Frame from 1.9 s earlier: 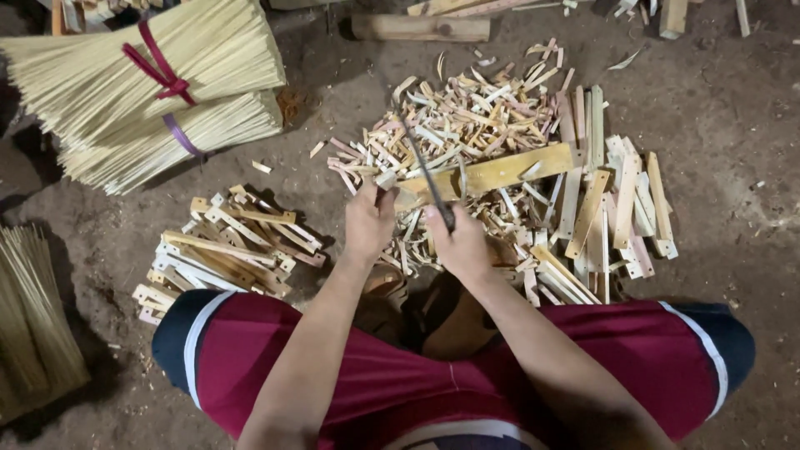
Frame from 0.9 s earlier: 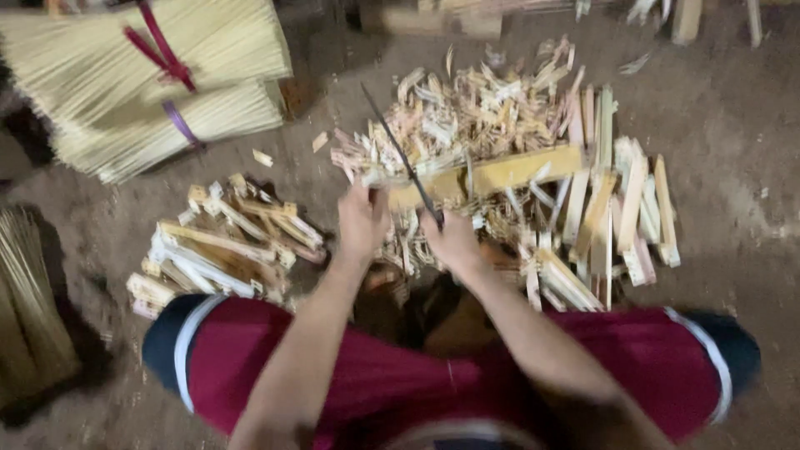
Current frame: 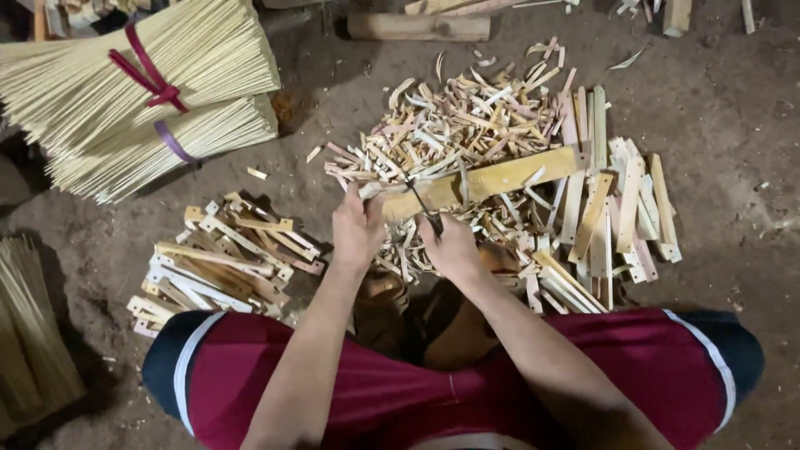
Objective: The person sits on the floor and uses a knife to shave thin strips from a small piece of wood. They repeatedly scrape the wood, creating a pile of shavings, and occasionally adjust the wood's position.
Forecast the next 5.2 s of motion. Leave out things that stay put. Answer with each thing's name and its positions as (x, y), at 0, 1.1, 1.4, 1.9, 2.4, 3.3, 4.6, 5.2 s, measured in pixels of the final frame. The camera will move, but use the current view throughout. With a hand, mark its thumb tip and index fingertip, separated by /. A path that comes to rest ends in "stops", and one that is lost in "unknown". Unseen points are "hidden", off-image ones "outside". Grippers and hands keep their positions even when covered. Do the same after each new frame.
long dark knife: (416, 196) (413, 197) (429, 129) (411, 153) (410, 154) (415, 147) (408, 175) (402, 174)
whitish wooden slat: (379, 191) (383, 193) (383, 184) (387, 190) (386, 188) (384, 189) (391, 184) (389, 178)
left hand: (380, 198)/(370, 191) (383, 206)/(375, 203) (394, 195)/(377, 189) (388, 204)/(383, 193) (392, 196)/(385, 198) (397, 199)/(382, 202) (391, 189)/(386, 191) (385, 190)/(380, 188)
right hand: (416, 224)/(429, 243) (413, 229)/(424, 239) (430, 208)/(429, 217) (411, 216)/(425, 237) (409, 218)/(425, 240) (414, 212)/(422, 229) (430, 217)/(436, 228) (416, 228)/(421, 249)

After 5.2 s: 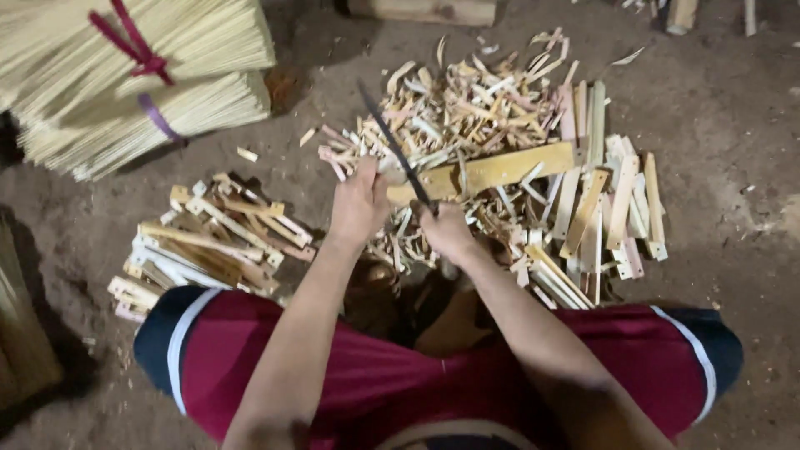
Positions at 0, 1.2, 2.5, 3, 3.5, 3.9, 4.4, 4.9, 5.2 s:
long dark knife: (404, 165) (430, 196) (364, 176) (278, 222) (601, 163) (653, 211) (662, 158) (482, 142) (422, 169)
whitish wooden slat: (390, 169) (395, 178) (294, 210) hidden hidden hidden hidden hidden hidden
light tan wooden slat: (625, 200) (625, 200) (625, 200) (625, 200) (625, 200) (625, 200) (611, 168) (460, 168) (381, 179)
left hand: (386, 181)/(380, 178) (388, 191)/(386, 182) (301, 206)/(299, 209) (241, 233)/(214, 221) (564, 213)/(553, 183) (618, 235)/(610, 209) (613, 210)/(593, 193) (467, 182)/(459, 181) (388, 181)/(381, 174)
right hand: (416, 220)/(420, 242) (426, 217)/(435, 233) (356, 214)/(367, 228) (287, 255)/(302, 257) (577, 203)/(579, 206) (629, 224)/(630, 228) (615, 202)/(619, 206) (481, 204)/(485, 204) (420, 215)/(429, 209)

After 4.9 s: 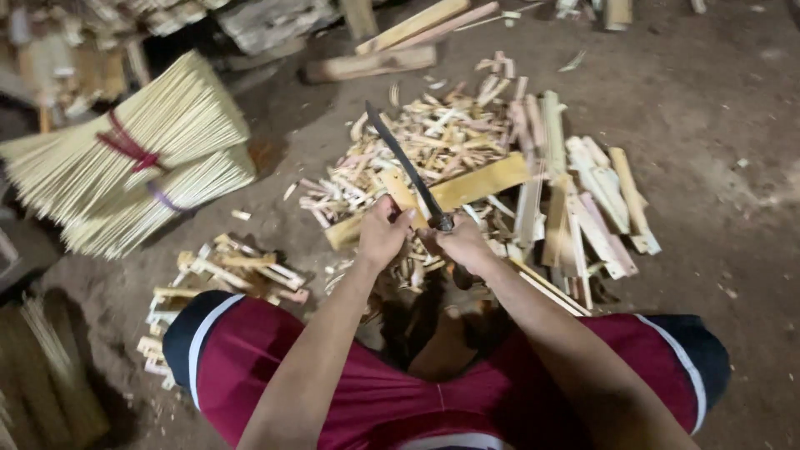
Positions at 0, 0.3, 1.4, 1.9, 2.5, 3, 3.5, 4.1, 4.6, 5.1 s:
long dark knife: (412, 175) (363, 207) (352, 225) (396, 160) (411, 153) (353, 162) (340, 189) (330, 178) (312, 204) (329, 220)
light tan wooden slat: (404, 200) (333, 222) (311, 229) (326, 221) (328, 220) (327, 219) (323, 221) (329, 224) stops
left hand: (408, 212)/(404, 212) (334, 224)/(329, 218) (298, 230)/(293, 230) (319, 226)/(306, 215) (320, 224)/(311, 218) (323, 228)/(306, 219) (320, 228)/(310, 216) (320, 238)/(308, 217) (329, 237)/(317, 222) (333, 238)/(317, 220)
right hand: (421, 230)/(429, 229) (367, 248)/(377, 241) (358, 263)/(379, 264) (369, 248)/(373, 250) (378, 245)/(374, 244) (348, 223)/(365, 246) (344, 241)/(371, 260) (333, 238)/(346, 254) (335, 259)/(359, 280) (348, 252)/(360, 279)

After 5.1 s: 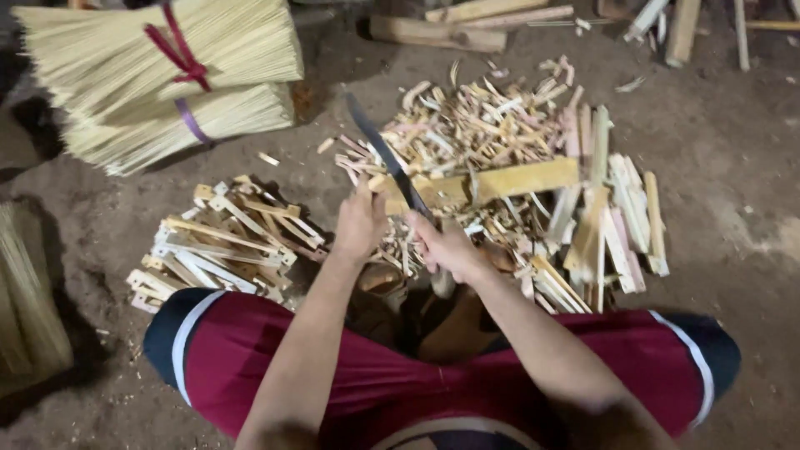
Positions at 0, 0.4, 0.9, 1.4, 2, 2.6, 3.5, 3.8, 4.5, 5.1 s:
long dark knife: (398, 175) (410, 200) (414, 198) (403, 189) (406, 184) (399, 176) (418, 181) (433, 153) (405, 188) (408, 189)
light tan wooden slat: (381, 186) (383, 188) (384, 183) (378, 179) (382, 184) (382, 181) (381, 194) (437, 245) (385, 186) (382, 184)
left hand: (385, 197)/(371, 174) (388, 196)/(377, 173) (381, 197)/(369, 171) (378, 192)/(363, 163) (383, 195)/(367, 170) (377, 193)/(362, 169) (396, 205)/(390, 188) (413, 206)/(400, 208) (388, 194)/(383, 190) (379, 193)/(375, 190)
right hand: (412, 213)/(418, 242) (414, 239)/(429, 242) (410, 220)/(421, 235) (409, 224)/(421, 237) (417, 234)/(423, 248) (413, 223)/(428, 237) (429, 218)/(429, 244) (424, 220)/(429, 223) (421, 235)/(431, 244) (409, 232)/(427, 249)

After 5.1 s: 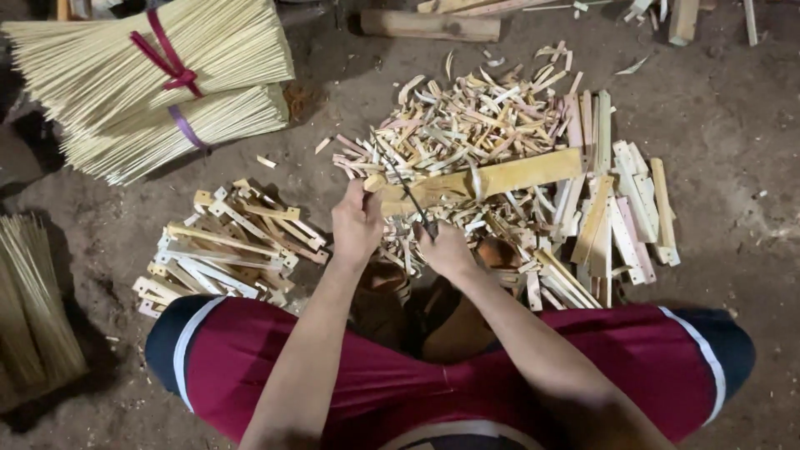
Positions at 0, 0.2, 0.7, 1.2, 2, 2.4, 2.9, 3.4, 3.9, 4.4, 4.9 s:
long dark knife: (406, 190) (411, 173) (414, 186) (406, 180) (423, 210) (433, 138) (433, 165) (438, 203) (413, 186) (412, 174) (460, 151)
light tan wooden slat: (379, 186) (383, 186) (387, 191) (391, 190) (399, 188) (400, 187) (402, 183) (401, 178) (406, 185) (404, 183) (386, 187)
left hand: (376, 196)/(372, 193) (377, 196)/(376, 194) (382, 202)/(381, 199) (383, 199)/(376, 200) (397, 198)/(391, 203) (398, 206)/(391, 211) (399, 191)/(389, 193) (395, 193)/(391, 193) (402, 199)/(396, 199) (397, 199)/(392, 190) (373, 190)/(367, 190)
right hand: (407, 234)/(427, 250) (420, 218)/(428, 247) (423, 221)/(429, 248) (416, 223)/(424, 246) (419, 214)/(425, 224) (429, 210)/(437, 223) (427, 211)/(433, 223) (424, 215)/(430, 211) (421, 229)/(432, 242) (417, 225)/(428, 243) (450, 199)/(451, 220)

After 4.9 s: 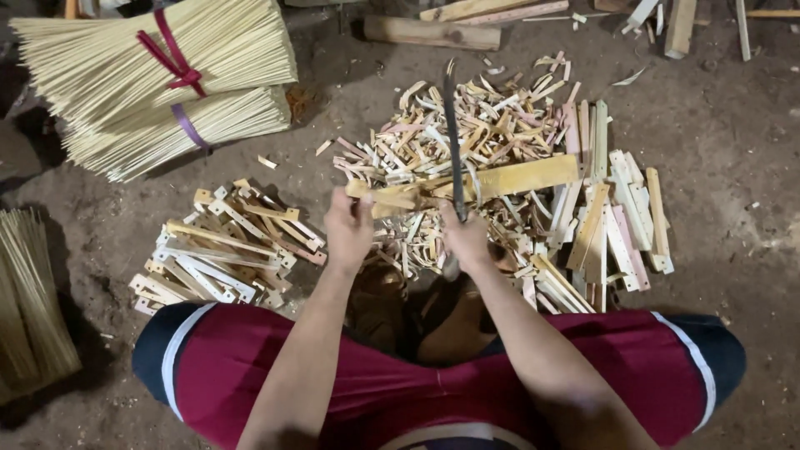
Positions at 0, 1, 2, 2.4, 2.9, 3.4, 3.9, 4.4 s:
long dark knife: (455, 160) (317, 192) (602, 220) (643, 171) (469, 175) (568, 175) (440, 138) (514, 123)
light tan wooden slat: (381, 195) (308, 226) hidden hidden hidden (253, 243) stops
golden wooden slat: (589, 226) (589, 226) (614, 215) (621, 202) (436, 187) (382, 193) (401, 191) (400, 173)
left hand: (369, 197)/(364, 198) (308, 214)/(300, 207) (597, 266)/(591, 242) (581, 232)/(567, 228) (430, 201)/(419, 196) (391, 196)/(383, 188) (401, 192)/(394, 182) (408, 198)/(399, 189)
right hand: (444, 207)/(445, 228) (342, 244)/(354, 252) (589, 245)/(588, 248) (597, 226)/(599, 228) (462, 233)/(467, 246) (530, 200)/(529, 216) (443, 213)/(450, 232) (479, 197)/(460, 207)

